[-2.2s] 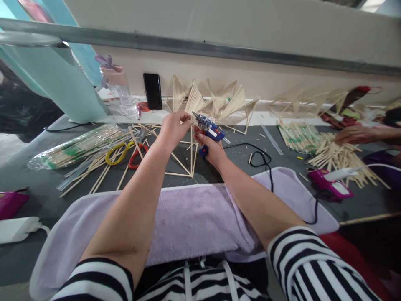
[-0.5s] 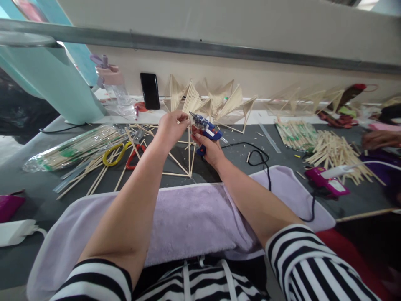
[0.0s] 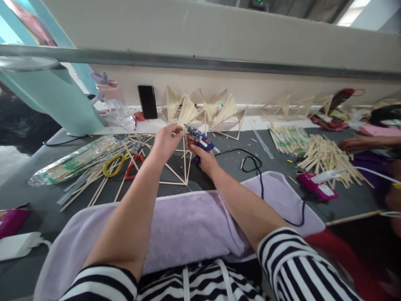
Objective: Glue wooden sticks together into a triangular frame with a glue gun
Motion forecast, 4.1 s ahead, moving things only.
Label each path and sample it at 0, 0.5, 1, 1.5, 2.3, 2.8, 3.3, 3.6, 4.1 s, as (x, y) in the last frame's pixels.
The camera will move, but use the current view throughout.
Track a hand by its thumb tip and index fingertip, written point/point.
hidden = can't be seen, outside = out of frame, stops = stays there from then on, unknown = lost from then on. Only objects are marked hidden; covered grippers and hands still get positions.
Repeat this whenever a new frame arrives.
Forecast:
blue hot glue gun: (199, 140) (200, 140) (200, 139) (200, 140) (200, 139) (200, 139) (203, 139) (210, 136) (208, 140)
right hand: (190, 146)/(189, 139) (191, 146)/(189, 141) (191, 145)/(189, 140) (191, 145)/(188, 140) (191, 145)/(188, 141) (190, 146)/(188, 140) (194, 144)/(191, 138) (200, 144)/(198, 143) (199, 149)/(197, 149)

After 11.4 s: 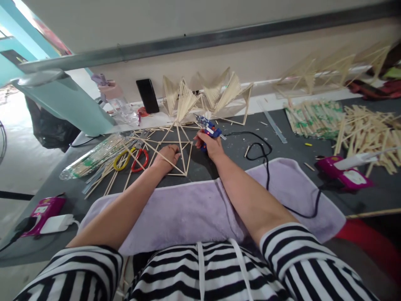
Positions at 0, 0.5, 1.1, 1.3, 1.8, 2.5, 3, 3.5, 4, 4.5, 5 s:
triangular wooden stick frame: (169, 151) (169, 151) (169, 151) (169, 151) (169, 151) (170, 153) (176, 156) (178, 156) stops
short wooden stick: (185, 145) (185, 146) (175, 159) (168, 166) (137, 172) hidden hidden (143, 184) stops
left hand: (179, 154)/(179, 152) (181, 150)/(179, 151) (170, 161)/(170, 163) (163, 169)/(163, 172) (139, 178)/(141, 175) (148, 171)/(147, 178) (157, 181)/(161, 184) unknown

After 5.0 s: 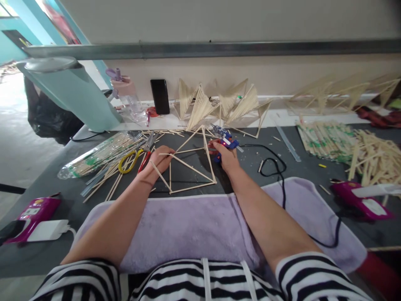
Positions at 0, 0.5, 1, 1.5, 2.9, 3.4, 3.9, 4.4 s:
blue hot glue gun: (225, 139) (223, 139) (221, 139) (225, 138) (247, 125) (255, 127) hidden (251, 89)
triangular wooden stick frame: (189, 166) (189, 165) (189, 165) (188, 167) (180, 166) stops
right hand: (214, 143)/(214, 142) (213, 142)/(213, 142) (210, 143)/(210, 142) (213, 142)/(213, 142) (234, 121)/(231, 123) unknown

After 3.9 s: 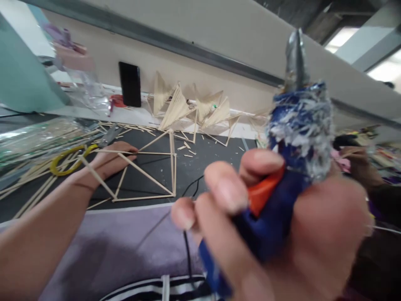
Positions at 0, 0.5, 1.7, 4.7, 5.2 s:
blue hot glue gun: hidden (227, 98) (146, 131) (146, 135) (146, 136)
triangular wooden stick frame: (146, 170) (147, 171) (147, 180) (143, 178) (143, 179)
left hand: (134, 156)/(136, 153) (133, 156)/(137, 151) (129, 157)/(127, 160) stops

